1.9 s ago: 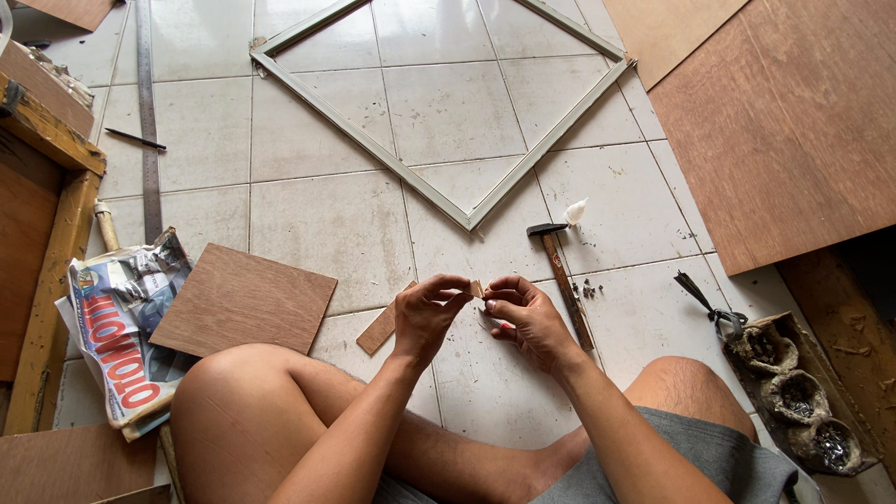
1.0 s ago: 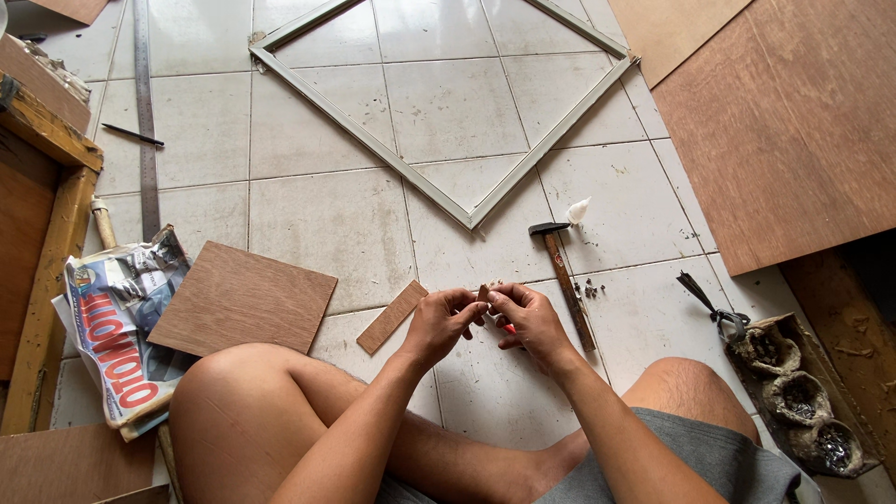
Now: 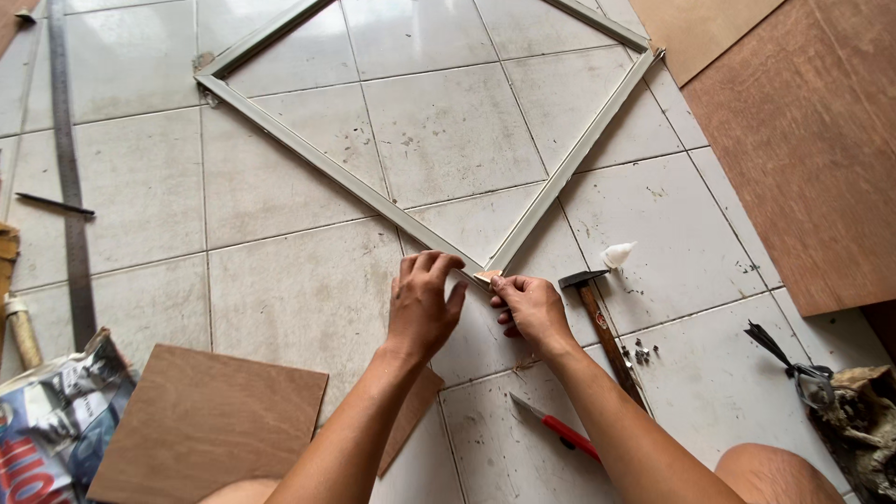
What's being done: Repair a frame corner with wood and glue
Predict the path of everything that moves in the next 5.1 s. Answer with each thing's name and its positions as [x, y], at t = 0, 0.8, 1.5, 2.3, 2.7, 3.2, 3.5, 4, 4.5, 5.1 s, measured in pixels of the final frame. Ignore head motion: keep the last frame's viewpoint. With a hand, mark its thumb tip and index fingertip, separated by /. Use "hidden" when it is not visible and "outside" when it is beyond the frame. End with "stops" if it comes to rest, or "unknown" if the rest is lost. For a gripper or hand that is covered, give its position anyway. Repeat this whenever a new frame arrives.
small triangular plywood piece: [487, 276] [481, 272] [484, 271] [466, 260] [466, 259] [465, 258] [466, 258] [456, 255] [453, 254] [442, 249]
small white glue bottle: [616, 255] [616, 255] [616, 255] [511, 295] [511, 294] [510, 292] [510, 294] [503, 291] [499, 293] [529, 268]
left hand: [462, 287]/[462, 267] [467, 295]/[481, 275] [474, 296]/[486, 276] [461, 291]/[483, 271] [460, 286]/[473, 274] [460, 287]/[472, 275] [459, 287]/[471, 275] [449, 276]/[460, 270] [450, 274]/[456, 270] [444, 264]/[454, 258]
right hand: [490, 277]/[491, 293] [484, 277]/[490, 268] [605, 267]/[648, 248] [500, 299]/[505, 294] [501, 295]/[505, 293] [499, 293]/[504, 288] [501, 295]/[506, 292] [493, 291]/[499, 288] [489, 296]/[495, 295] [519, 270]/[525, 271]

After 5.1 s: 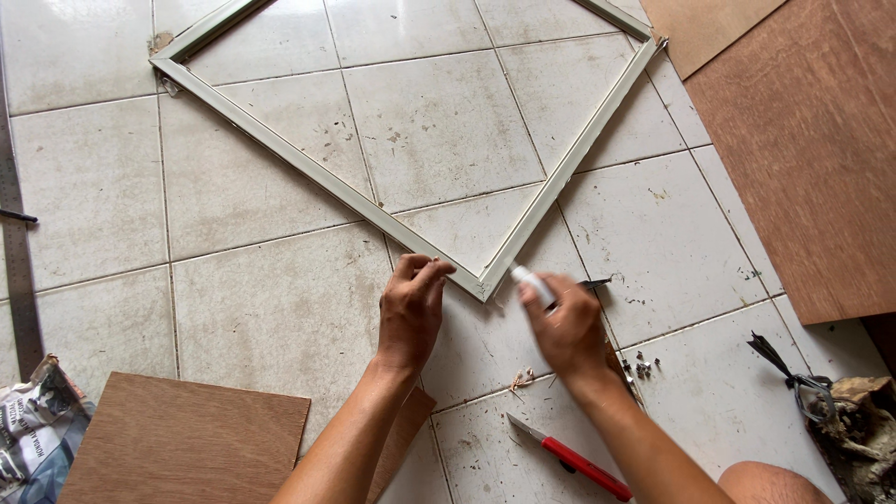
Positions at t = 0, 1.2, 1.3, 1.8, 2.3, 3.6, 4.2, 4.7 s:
small triangular plywood piece: [438, 262] [489, 290] [489, 291] [484, 286] stops
small white glue bottle: [535, 287] [626, 268] stops
left hand: [440, 278]/[452, 272] [473, 294]/[490, 287] [472, 295]/[489, 286] [445, 284]/[469, 261] [457, 297]/[471, 284] [463, 305]/[478, 291] [459, 306]/[479, 296] [450, 312]/[478, 296]
right hand: [523, 286]/[528, 285] [481, 294]/[498, 280] [482, 296]/[496, 283] [485, 293]/[498, 282] [482, 296]/[495, 281] [482, 297]/[495, 282] [501, 318]/[490, 295] [501, 298]/[488, 299]

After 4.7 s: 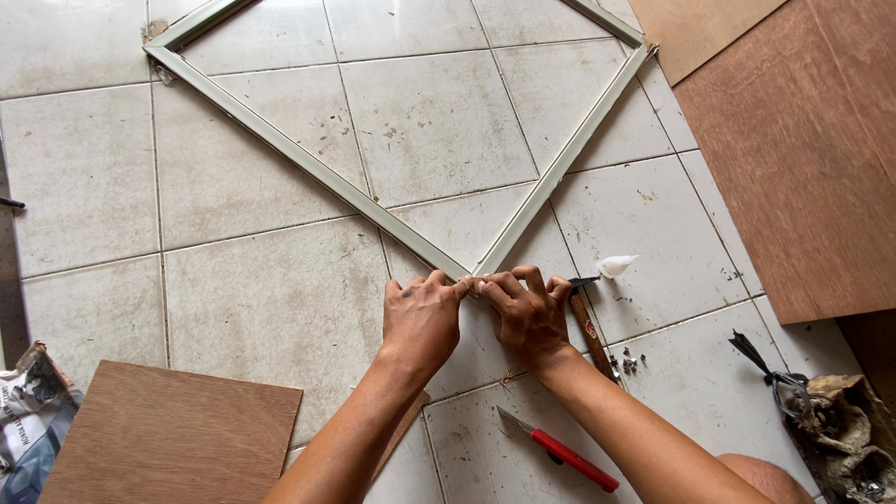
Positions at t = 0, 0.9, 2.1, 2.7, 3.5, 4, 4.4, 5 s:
small triangular plywood piece: [473, 283] [476, 284] [475, 282] [475, 281] [476, 281] [473, 282] [502, 280] [549, 277]
pale grey rectangular frame: [405, 94] [405, 94] [405, 94] [405, 94] [405, 94] [405, 94] [404, 62] [385, 72]
left hand: [443, 305]/[470, 290] [445, 307]/[474, 283] [436, 316]/[470, 285] [422, 291]/[445, 268] [444, 309]/[472, 291] [439, 256]/[436, 234] [352, 223]/[350, 222] [376, 199]/[396, 198]
right hand: [494, 293]/[481, 293] [502, 296]/[477, 297] [507, 299]/[483, 280] [510, 297]/[486, 274] [503, 299]/[487, 280] [509, 292]/[493, 279] [410, 251]/[403, 202] [423, 281]/[428, 279]

